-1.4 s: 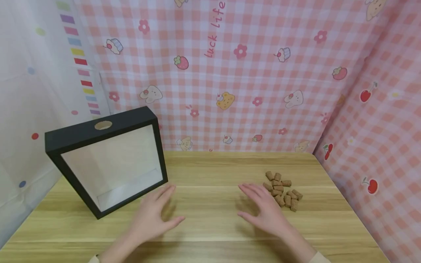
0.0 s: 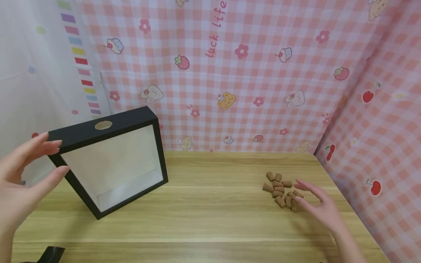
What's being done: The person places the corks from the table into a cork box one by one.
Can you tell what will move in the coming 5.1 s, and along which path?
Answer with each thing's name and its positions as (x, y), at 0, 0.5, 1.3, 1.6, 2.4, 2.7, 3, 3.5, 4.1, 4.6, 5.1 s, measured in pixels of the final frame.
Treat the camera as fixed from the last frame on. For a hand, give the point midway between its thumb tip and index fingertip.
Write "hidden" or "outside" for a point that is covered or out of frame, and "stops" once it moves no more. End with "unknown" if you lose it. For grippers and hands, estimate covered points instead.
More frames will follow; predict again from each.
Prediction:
black-framed cork box with clear front: (111, 164) (111, 164) (111, 164) (110, 164) (137, 161) (156, 160) (173, 159) (192, 161) (202, 162) stops
left hand: (63, 149) (56, 140) (60, 147) (60, 148) (92, 144) (113, 140) (131, 138) (151, 135) (161, 134) (163, 133) (164, 131)
right hand: (291, 186) (302, 188) (301, 193) (299, 192) (295, 192) (294, 191) (294, 191) (294, 191) (293, 191) (294, 190) (300, 188)

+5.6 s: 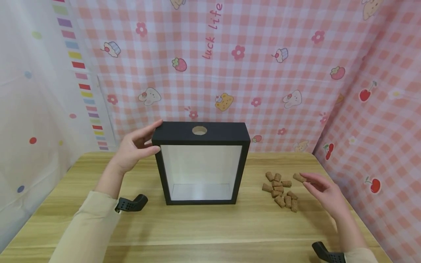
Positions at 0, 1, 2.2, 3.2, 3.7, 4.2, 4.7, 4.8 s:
brown cork: (299, 178) (265, 130) (204, 125) (182, 188) stops
right hand: (297, 176) (266, 130) (205, 120) (205, 122) (230, 121) (263, 137) (284, 160) (286, 163)

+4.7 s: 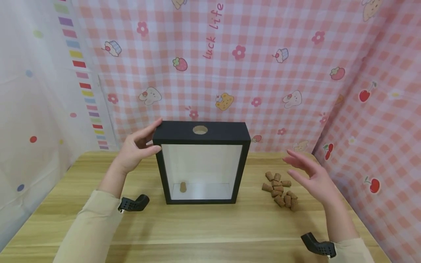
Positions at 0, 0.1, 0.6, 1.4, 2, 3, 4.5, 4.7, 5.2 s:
brown cork: (286, 183) (286, 183) (286, 183) (286, 183) (286, 183) (294, 175) (267, 129) (257, 127) (224, 128)
right hand: (284, 160) (286, 163) (290, 172) (286, 176) (283, 179) (292, 172) (268, 129) (258, 127) (226, 126)

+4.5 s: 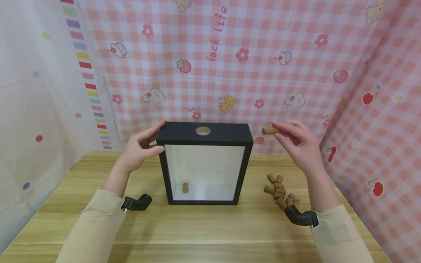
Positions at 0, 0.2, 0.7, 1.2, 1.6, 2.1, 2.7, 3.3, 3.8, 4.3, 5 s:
brown cork: (270, 131) (259, 128) (227, 129) (209, 127) (205, 128) (204, 187) stops
right hand: (271, 131) (261, 128) (229, 127) (210, 125) (205, 126) (205, 125) (238, 131) (275, 150) (286, 166) (290, 179) (290, 190)

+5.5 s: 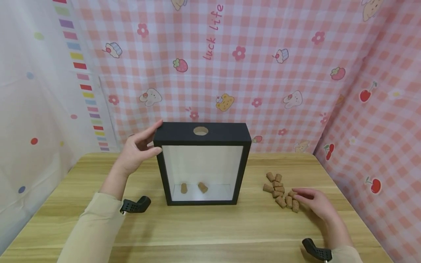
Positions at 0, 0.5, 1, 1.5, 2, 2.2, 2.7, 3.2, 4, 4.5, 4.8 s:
brown cork: (293, 194) (298, 193) (294, 181) (285, 169) (276, 155) (275, 145) (258, 131) (223, 131) (203, 128) (178, 185) (178, 185)
right hand: (288, 190) (293, 189) (289, 177) (282, 167) (274, 155) (273, 146) (256, 131) (223, 131) (201, 127) (200, 125) (215, 121)

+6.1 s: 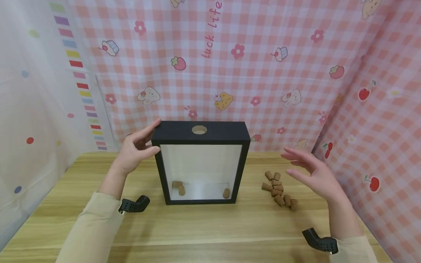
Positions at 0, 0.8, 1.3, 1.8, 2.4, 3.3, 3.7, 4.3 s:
brown cork: (294, 205) (294, 205) (294, 205) (294, 205) (296, 204) (301, 203) (302, 195) (289, 173)
right hand: (282, 159) (291, 186) (290, 195) (288, 198) (289, 198) (295, 196) (297, 188) (286, 168)

